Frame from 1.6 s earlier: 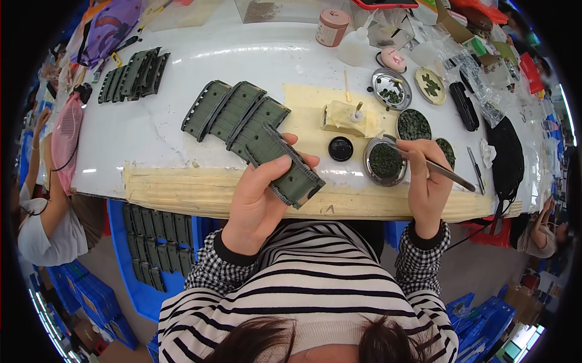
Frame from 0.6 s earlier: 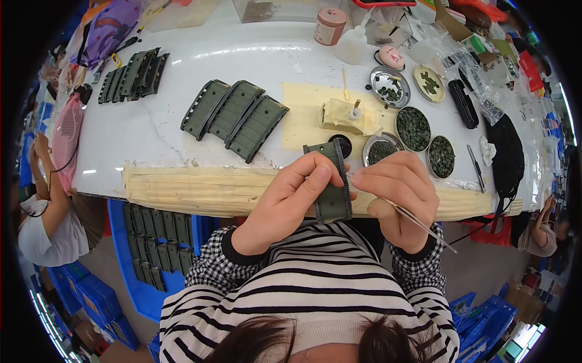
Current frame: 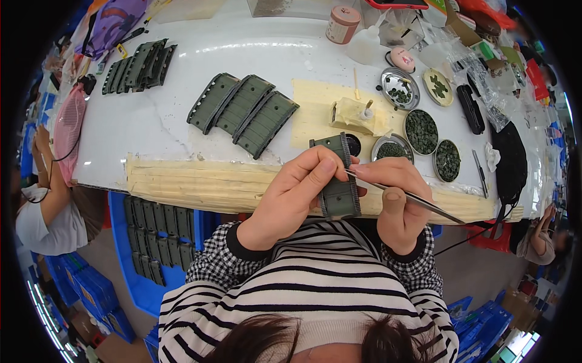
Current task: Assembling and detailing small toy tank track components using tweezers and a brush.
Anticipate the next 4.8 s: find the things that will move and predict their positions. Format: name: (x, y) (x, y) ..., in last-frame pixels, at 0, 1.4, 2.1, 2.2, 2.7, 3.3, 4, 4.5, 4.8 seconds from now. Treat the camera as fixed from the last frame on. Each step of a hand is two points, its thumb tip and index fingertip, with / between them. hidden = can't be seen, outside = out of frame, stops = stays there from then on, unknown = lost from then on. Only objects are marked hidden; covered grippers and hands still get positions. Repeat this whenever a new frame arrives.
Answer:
green toy tank hull with tracks: (336, 177) (283, 157) (302, 157) (302, 157) (302, 156) (303, 157) (304, 158) (305, 157) (303, 148)
metal tweezers: (406, 195) (391, 166) (389, 216) (388, 216) (386, 212) (383, 220) (380, 232) (378, 230) (420, 214)
left hand: (327, 158)/(342, 176) (291, 160)/(287, 117) (298, 145)/(304, 128) (299, 145)/(305, 128) (298, 143)/(305, 129) (299, 142)/(306, 129) (300, 143)/(309, 129) (302, 143)/(310, 129) (292, 134)/(307, 117)
right hand: (371, 190)/(362, 171) (362, 152)/(359, 148) (356, 206)/(342, 195) (355, 203)/(341, 193) (353, 201)/(340, 189) (342, 209)/(338, 191) (336, 226)/(335, 199) (336, 225)/(334, 198) (418, 229)/(385, 185)

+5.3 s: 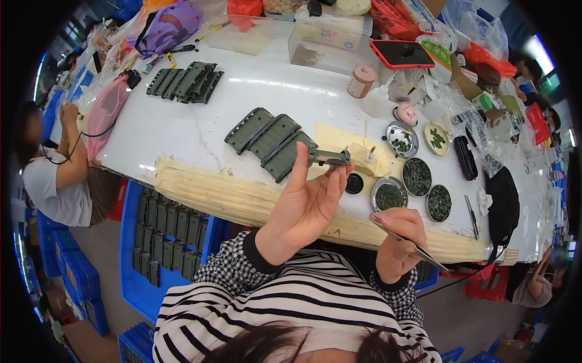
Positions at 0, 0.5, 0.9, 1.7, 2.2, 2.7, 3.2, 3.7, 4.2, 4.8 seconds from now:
green toy tank hull with tracks: (329, 159) (333, 157) (357, 204) (338, 204) (328, 203) (334, 191) (335, 187) (335, 194) (340, 201) (339, 203)
metal tweezers: (411, 245) (402, 232) (400, 230) (416, 191) (426, 191) (399, 229) (368, 238) (386, 230) (370, 227) (376, 237)
left hand: (294, 147)/(339, 154) (302, 146)/(348, 159) (330, 201)/(349, 192) unknown
right hand: (406, 249)/(385, 217) (381, 227)/(382, 209) (352, 225)/(393, 213) (416, 179)/(419, 177) (425, 179)/(429, 177) (368, 199)/(367, 184) (359, 204)/(357, 185) (367, 198)/(373, 186) (367, 195)/(370, 180) (357, 204)/(368, 186)

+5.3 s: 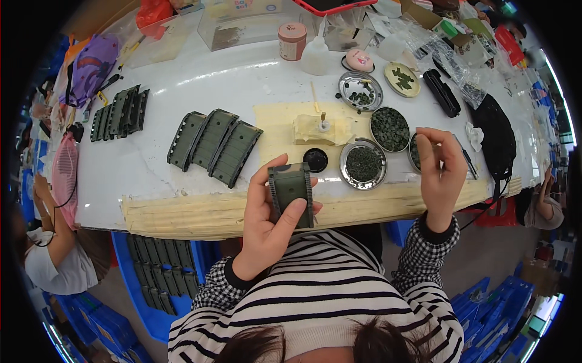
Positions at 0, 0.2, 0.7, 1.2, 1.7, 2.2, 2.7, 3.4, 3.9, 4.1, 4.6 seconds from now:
green toy tank hull with tracks: (291, 195) (288, 192) (285, 192) (302, 191) (297, 188) (298, 185) (300, 186) (307, 194) (311, 191) stops
metal tweezers: (440, 166) (449, 161) (433, 155) (388, 209) (356, 227) (352, 234) (346, 241) (341, 225) (341, 234) (345, 233) (384, 191)
left hand: (300, 200)/(281, 156) (296, 195)/(279, 154) (293, 196)/(273, 152) (310, 194)/(322, 183) (294, 184)/(303, 194) (297, 184)/(307, 198) (301, 185)/(307, 199) (311, 204)/(296, 152) (308, 206)/(300, 154) (308, 208)/(301, 155) (309, 202)/(303, 162)
right hand: (415, 143)/(419, 136) (437, 151)/(439, 145) (432, 151)/(435, 147) (352, 176)/(358, 172) (315, 194)/(317, 179) (321, 199)/(317, 185) (319, 202)/(316, 190) (323, 182)/(322, 167) (335, 192)/(323, 170) (332, 194)/(321, 171) (343, 159)/(346, 139)

